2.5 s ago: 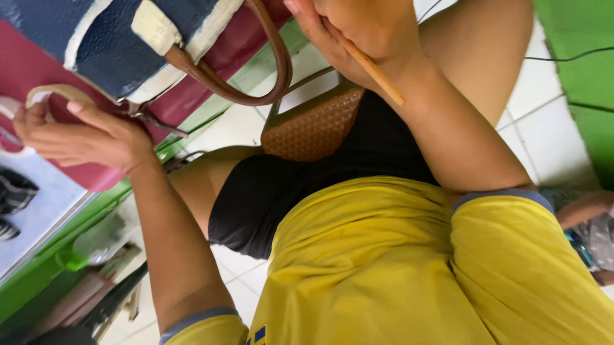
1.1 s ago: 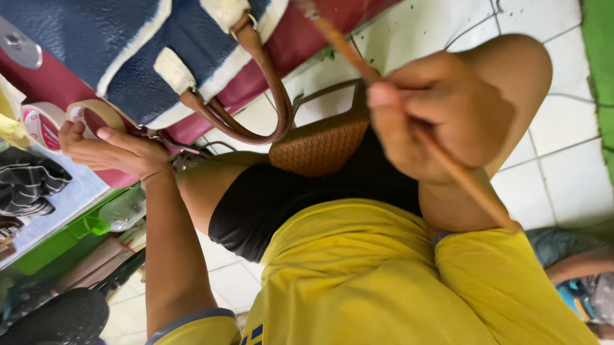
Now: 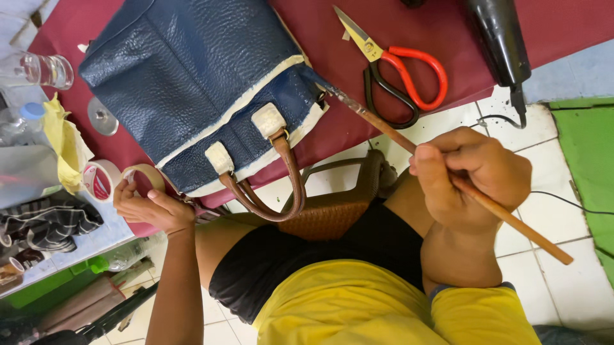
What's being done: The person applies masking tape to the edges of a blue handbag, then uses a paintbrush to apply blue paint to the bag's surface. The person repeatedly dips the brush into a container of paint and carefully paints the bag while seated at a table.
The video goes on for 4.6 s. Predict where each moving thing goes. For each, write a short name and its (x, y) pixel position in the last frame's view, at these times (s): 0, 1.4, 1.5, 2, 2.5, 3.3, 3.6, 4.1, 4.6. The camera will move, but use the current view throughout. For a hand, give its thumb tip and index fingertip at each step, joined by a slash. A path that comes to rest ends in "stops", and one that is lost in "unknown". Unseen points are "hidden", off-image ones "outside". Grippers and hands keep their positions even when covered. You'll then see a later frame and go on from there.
wooden-handled paintbrush: (436, 165) (437, 173) (451, 181) (438, 180) (462, 198) (460, 198) (466, 205) (466, 210) (431, 215)
right hand: (425, 143)/(451, 168) (418, 140)/(435, 177) (428, 147)/(448, 181) (421, 150)/(434, 186) (432, 160)/(454, 194) (438, 163)/(451, 197) (438, 168)/(457, 200) (432, 173)/(456, 206) (403, 188)/(421, 210)

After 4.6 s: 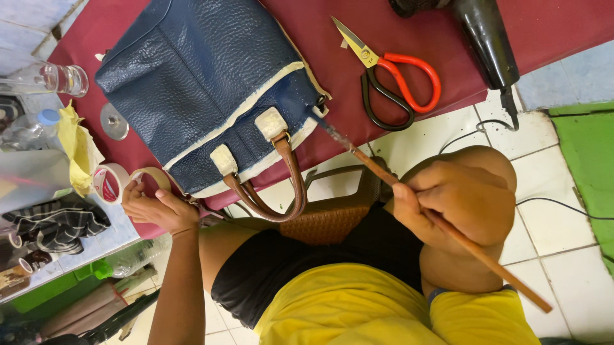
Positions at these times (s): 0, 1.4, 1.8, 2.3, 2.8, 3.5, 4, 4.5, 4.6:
wooden-handled paintbrush: (428, 210) (376, 222) (382, 216) (339, 226) (359, 217) (366, 196) (339, 195) (338, 182) (339, 183)
left hand: (156, 192)/(146, 187) (138, 214)/(138, 199) (139, 214)/(138, 199) (136, 214)/(137, 198) (134, 215)/(134, 199) (137, 212)/(136, 199) (139, 211)/(138, 199) stops
right hand: (401, 183)/(418, 205) (376, 222)/(397, 250) (384, 212)/(395, 249) (340, 218)/(351, 247) (361, 207)/(370, 238) (366, 189)/(385, 222) (337, 183)/(351, 210) (334, 180)/(351, 205) (336, 181)/(354, 206)

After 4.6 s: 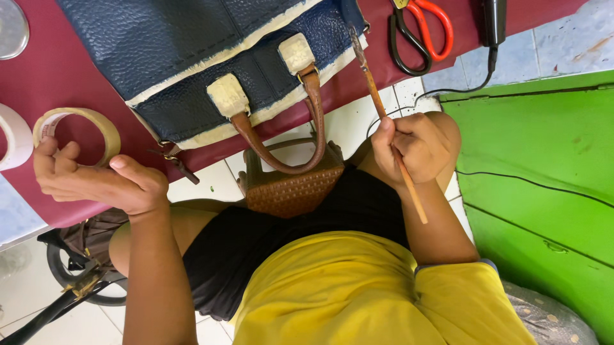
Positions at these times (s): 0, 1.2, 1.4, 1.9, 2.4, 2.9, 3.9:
wooden-handled paintbrush: (386, 122) (403, 139) (395, 125) (382, 120) (362, 124) (370, 138) (413, 166)
right hand: (387, 118)/(398, 146) (406, 126)/(417, 156) (399, 120)/(411, 148) (385, 113)/(398, 139) (362, 108)/(379, 136) (368, 119)/(392, 142) (396, 140)/(422, 168)

